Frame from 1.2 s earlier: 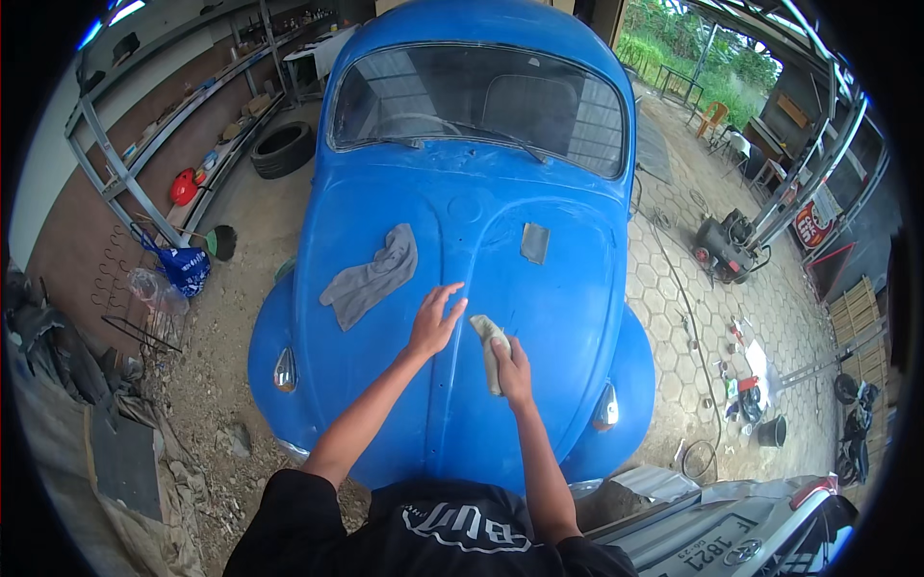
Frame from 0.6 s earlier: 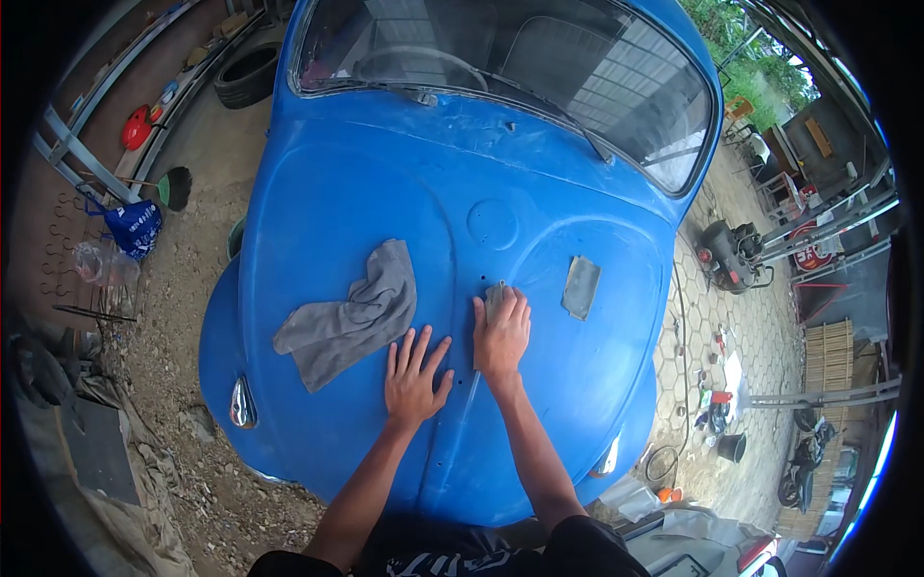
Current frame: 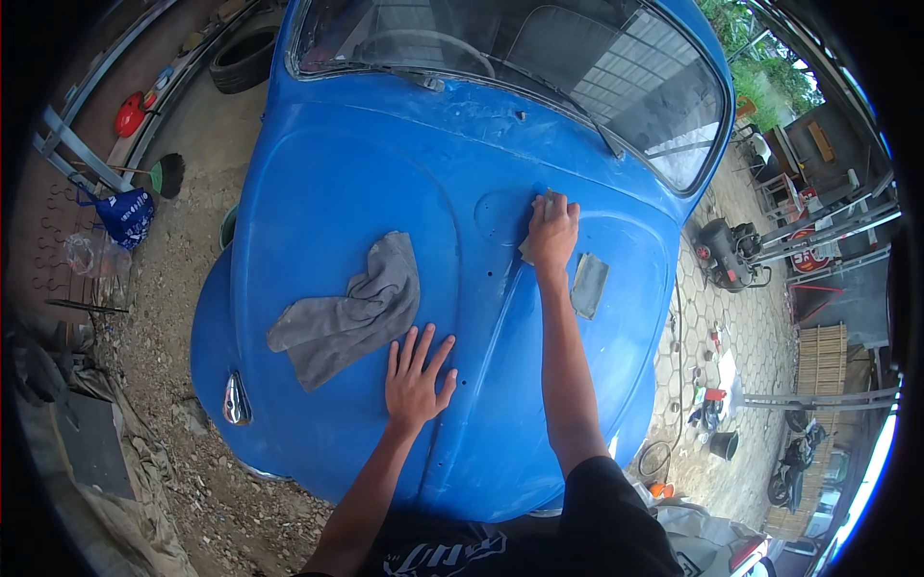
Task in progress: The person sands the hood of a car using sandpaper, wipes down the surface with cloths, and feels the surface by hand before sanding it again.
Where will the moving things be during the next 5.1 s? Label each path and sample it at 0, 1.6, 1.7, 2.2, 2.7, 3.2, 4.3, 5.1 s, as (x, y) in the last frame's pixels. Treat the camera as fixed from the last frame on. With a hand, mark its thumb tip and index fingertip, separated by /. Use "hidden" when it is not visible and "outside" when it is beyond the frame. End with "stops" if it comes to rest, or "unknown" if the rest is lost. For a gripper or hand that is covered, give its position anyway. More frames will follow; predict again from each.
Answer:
small beige cloth: (531, 242) (463, 226) (444, 232) (434, 237) (450, 288) (569, 317) stops
grey folded sandpaper: (589, 284) (589, 284) (589, 284) (589, 284) (589, 284) (593, 280) (495, 200) (528, 201)
left hand: (451, 370)/(451, 339) (447, 371)/(447, 340) (445, 372)/(444, 341) (441, 372)/(440, 341) (444, 367)/(443, 336) (459, 270)/(459, 259) (421, 170)/(446, 174) (429, 172)/(452, 179)
right hand: (541, 198)/(553, 197) (473, 196)/(480, 191) (459, 214)/(466, 207) (432, 224)/(437, 215) (448, 288)/(450, 275) (563, 277)/(597, 271) (483, 227)/(489, 205) (504, 232)/(527, 201)

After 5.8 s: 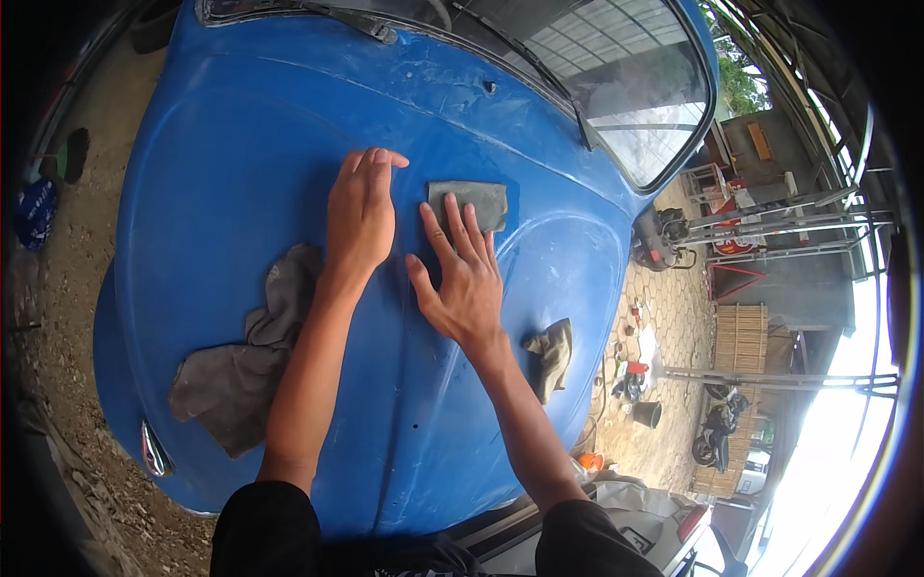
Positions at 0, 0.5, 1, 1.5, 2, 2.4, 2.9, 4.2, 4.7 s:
grey folded sandpaper: (468, 206) (483, 194) (489, 250) (478, 187) (450, 262) (470, 180) (498, 255) (502, 220) (493, 201)
right hand: (427, 249)/(442, 200) (458, 209)/(472, 186) (472, 259)/(500, 239) (466, 200)/(468, 182) (419, 281)/(429, 249) (465, 194)/(472, 192) (486, 271)/(497, 246) (491, 234)/(499, 226) (482, 210)/(494, 195)

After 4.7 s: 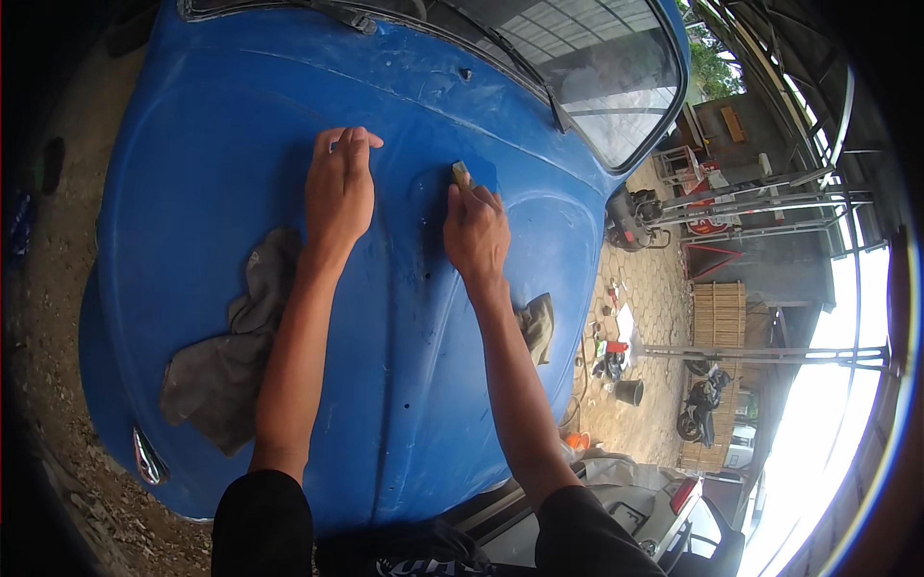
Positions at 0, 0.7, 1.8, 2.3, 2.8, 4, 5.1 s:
grey folded sandpaper: (465, 183) (423, 183) (410, 208) (442, 166) (419, 225) (455, 242) (420, 162)
right hand: (454, 192)/(465, 177) (399, 193)/(412, 169) (391, 226)/(402, 197) (426, 175)/(436, 156) (395, 232)/(408, 203) (424, 252)/(441, 223) (437, 166)/(456, 140)

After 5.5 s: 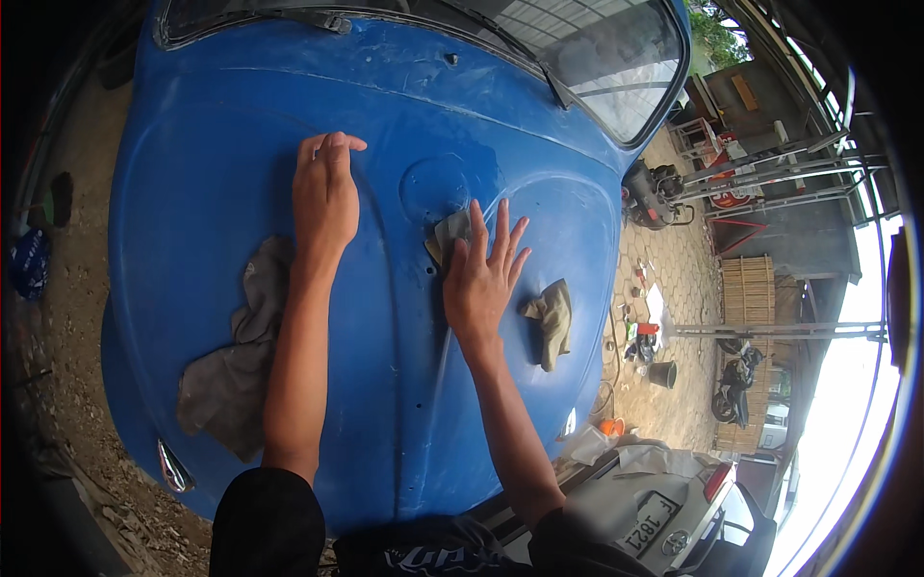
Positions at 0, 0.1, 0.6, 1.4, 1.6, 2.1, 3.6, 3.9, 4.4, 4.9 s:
grey folded sandpaper: (452, 239) (452, 245) (459, 168) (446, 227) (447, 167) (420, 229) (424, 210) (427, 204) (463, 179) (421, 208)
left hand: (335, 134)/(359, 145) (330, 136)/(355, 146) (333, 131)/(359, 141) (315, 134)/(345, 146) (323, 132)/(352, 143) (311, 137)/(346, 149) (307, 131)/(346, 142) (304, 131)/(343, 142) (314, 130)/(350, 142) (304, 136)/(341, 146)
right hand: (465, 246)/(482, 208) (450, 255)/(469, 222) (412, 190)/(456, 156) (413, 255)/(447, 208) (392, 207)/(428, 164) (392, 267)/(412, 217) (371, 183)/(426, 160) (389, 184)/(443, 163) (430, 195)/(461, 159) (393, 221)/(415, 172)

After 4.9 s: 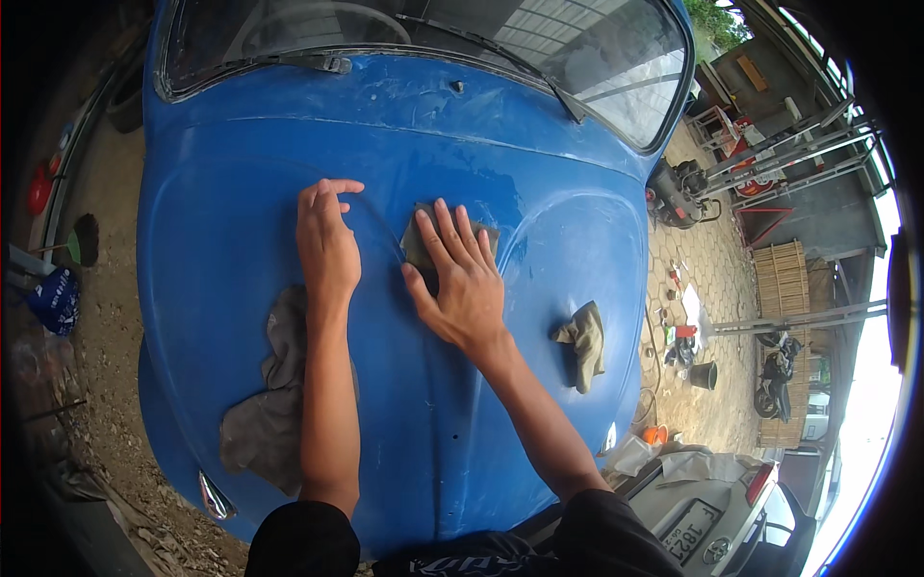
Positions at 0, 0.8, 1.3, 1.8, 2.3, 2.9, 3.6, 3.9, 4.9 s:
grey folded sandpaper: (448, 241) (448, 258) (480, 250) (487, 233) (477, 268) (484, 261) (490, 211) (442, 201) (432, 206)
left hand: (321, 181)/(361, 186) (341, 185)/(365, 192) (403, 219)/(395, 177) unknown
right hand: (421, 257)/(438, 205) (436, 265)/(449, 221) (461, 268)/(488, 229) (472, 255)/(505, 229) (461, 283)/(501, 250) (473, 281)/(506, 236) (508, 240)/(505, 197) (429, 247)/(459, 187) (437, 228)/(427, 211)

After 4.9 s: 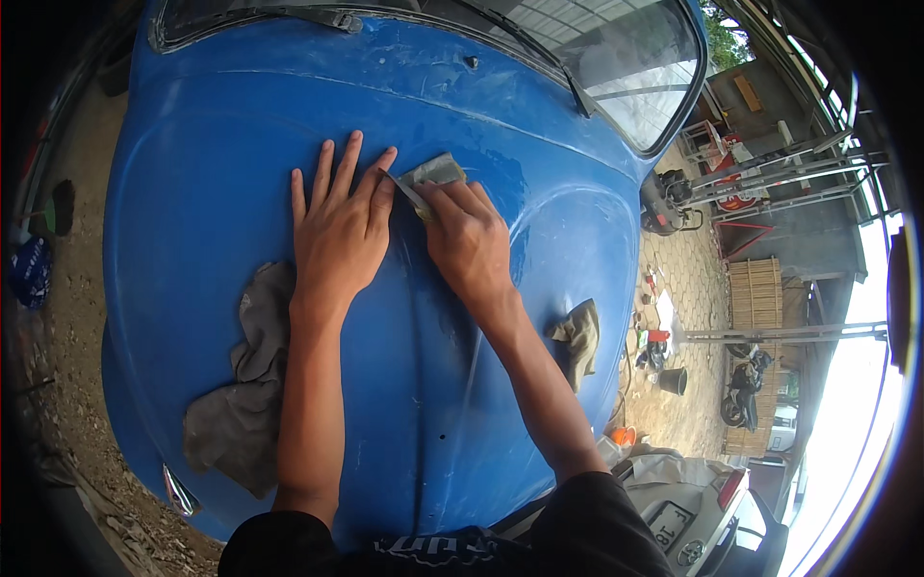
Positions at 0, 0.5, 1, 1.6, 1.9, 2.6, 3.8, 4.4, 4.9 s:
grey folded sandpaper: (429, 185) (455, 168) (459, 271) (498, 206) (421, 248) (482, 171) (443, 180) (415, 177) (427, 214)
left hand: (388, 183)/(383, 151) (379, 174)/(369, 143) (382, 171)/(375, 144) (376, 169)/(369, 144) (367, 171)/(362, 143) (385, 164)/(380, 142) (412, 222)/(423, 182) (447, 209)/(447, 160) (454, 250)/(457, 197)
right hand: (432, 209)/(423, 190) (468, 202)/(447, 183) (463, 315)/(460, 264) (473, 223)/(495, 196) (418, 283)/(429, 239) (462, 190)/(476, 161) (451, 250)/(458, 193) (530, 217)/(516, 205) (549, 222)/(534, 211)

